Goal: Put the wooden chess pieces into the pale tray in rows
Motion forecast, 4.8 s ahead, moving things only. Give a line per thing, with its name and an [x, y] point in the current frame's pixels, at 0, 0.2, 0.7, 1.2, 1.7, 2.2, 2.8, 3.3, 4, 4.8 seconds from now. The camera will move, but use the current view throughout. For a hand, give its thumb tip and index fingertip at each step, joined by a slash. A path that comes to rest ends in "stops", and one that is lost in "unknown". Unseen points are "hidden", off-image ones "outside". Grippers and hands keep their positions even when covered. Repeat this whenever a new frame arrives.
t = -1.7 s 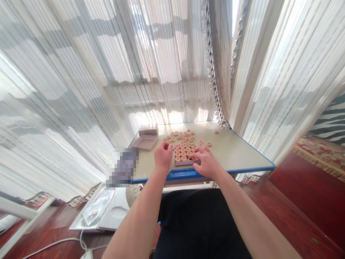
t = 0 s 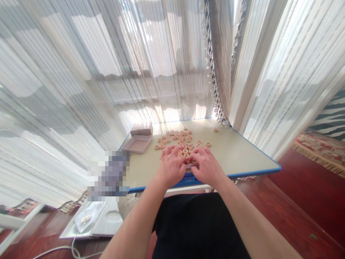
left hand: [183, 164]/[187, 164] [182, 163]/[188, 163] [182, 164]/[187, 165] [174, 155]/[179, 154] [160, 156]/[162, 148] [164, 154]/[168, 151] [163, 153]/[163, 154] [165, 153]/[164, 153] [166, 137]/[167, 132] [171, 135]/[170, 137]
right hand: [195, 165]/[191, 162] [195, 165]/[192, 163] [198, 162]/[193, 159] [198, 160]/[194, 161] [198, 160]/[194, 157] [197, 158]/[194, 157] [196, 158]/[194, 158] [196, 157]/[194, 159] [189, 135]/[185, 136] [196, 137]/[194, 139]

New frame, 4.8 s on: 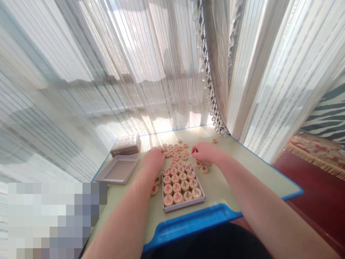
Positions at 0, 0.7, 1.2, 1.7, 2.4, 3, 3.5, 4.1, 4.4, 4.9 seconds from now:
round wooden chess piece: hidden [191, 158] [192, 159] [184, 150] [181, 148] [191, 167] hidden hidden hidden hidden
left hand: [165, 154]/[164, 155] [175, 150]/[177, 148] [178, 153]/[178, 156] [182, 151]/[181, 148] [182, 151]/[180, 146] [174, 169]/[178, 160] [187, 215]/[189, 194] [190, 222]/[188, 199] [190, 224]/[192, 204] [190, 223]/[189, 204]
right hand: [196, 154]/[193, 156] [194, 161]/[189, 159] [194, 161]/[191, 159] [188, 153]/[185, 149] [184, 152]/[182, 147] [193, 176]/[189, 167] [194, 207]/[194, 196] [193, 202]/[189, 192] [193, 202]/[189, 192] [193, 204]/[192, 198]

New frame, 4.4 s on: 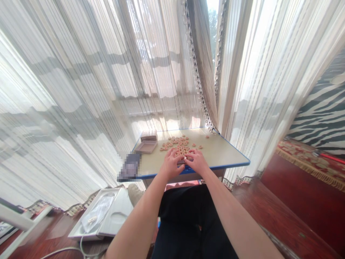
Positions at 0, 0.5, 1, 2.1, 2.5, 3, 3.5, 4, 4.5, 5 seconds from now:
left hand: [183, 165]/[185, 158] [183, 165]/[183, 159] [183, 164]/[184, 159] [175, 158]/[175, 152] [174, 158]/[171, 149] [175, 160]/[174, 150] [168, 149]/[169, 147] [172, 147]/[172, 148] [172, 145]/[173, 146] [148, 137]/[150, 138]
right hand: [185, 159]/[185, 156] [185, 159]/[185, 158] [186, 159]/[185, 158] [193, 154]/[193, 155] [187, 164]/[190, 150] [187, 161]/[189, 149] [187, 157]/[188, 151] [189, 161]/[189, 149] [190, 161]/[189, 149] [167, 145]/[165, 141]

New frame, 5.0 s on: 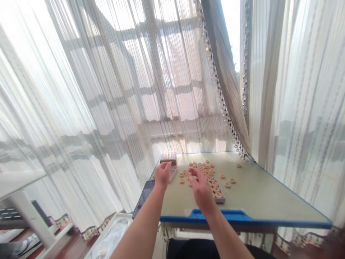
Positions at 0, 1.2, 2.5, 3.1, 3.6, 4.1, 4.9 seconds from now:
pale tray filled with chess pieces: [216, 191] [216, 191] [216, 191] [216, 191] [216, 191] [211, 202] [205, 206]
printed chess box lid: [169, 158] [166, 159] [209, 183] [209, 186] [210, 187] [211, 190] [203, 190]
left hand: [170, 162]/[172, 163] [160, 159]/[160, 160] [199, 185]/[197, 183] [199, 188]/[198, 183] [199, 188]/[199, 183] [202, 190]/[199, 187] [200, 190]/[196, 180]
right hand: [193, 177]/[190, 170] [173, 158]/[175, 159] [223, 188]/[219, 184] [223, 191]/[220, 186] [223, 191]/[220, 187] [223, 194]/[223, 190] [215, 196]/[215, 185]

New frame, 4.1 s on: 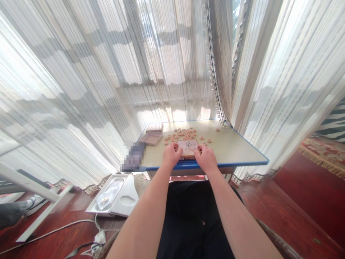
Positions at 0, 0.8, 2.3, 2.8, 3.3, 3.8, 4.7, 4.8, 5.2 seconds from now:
printed chess box lid: [188, 148] [180, 148] [206, 119] [207, 120] [208, 119] [210, 119] [207, 122] stops
round wooden chess piece: [218, 130] [218, 130] hidden hidden hidden [210, 127] [205, 135] stops
left hand: [180, 148]/[178, 147] [177, 148]/[175, 142] [200, 118]/[199, 119] [201, 121]/[201, 121] [207, 123]/[203, 125] [209, 122]/[206, 123] [185, 130]/[188, 128] [187, 132]/[189, 131] [181, 130]/[183, 129]
right hand: [197, 150]/[198, 148] [190, 152]/[192, 144] [213, 122]/[212, 120] [216, 125]/[214, 126] [210, 128]/[210, 129] [208, 128]/[208, 129] [204, 132]/[202, 135] [204, 131]/[203, 135] [202, 125]/[198, 129]

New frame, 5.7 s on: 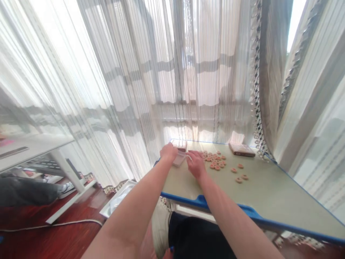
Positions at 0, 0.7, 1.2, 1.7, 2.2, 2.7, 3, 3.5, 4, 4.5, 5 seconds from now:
empty pale tray: [180, 158] [176, 153] [210, 181] [214, 181] [217, 163] stops
printed chess box lid: [180, 145] [180, 145] [180, 145] [180, 145] [180, 145] [180, 145] [180, 145] [180, 145] [180, 145] [182, 144] [192, 148]
left hand: [173, 148]/[173, 148] [166, 153]/[165, 157] [201, 166]/[200, 161] [200, 165]/[201, 165] [202, 152]/[200, 156] [203, 154]/[202, 157] [201, 158]/[203, 161] [200, 155]/[203, 157] [200, 147]/[197, 147] [196, 148]/[191, 147] [195, 150]/[194, 150]
right hand: [188, 156]/[186, 153] [183, 161]/[181, 161] [226, 191]/[221, 189] [226, 190]/[224, 192] [221, 161]/[216, 163] [221, 163]/[218, 161] [222, 162]/[218, 160] [219, 163]/[217, 161] [221, 164]/[220, 166] stops

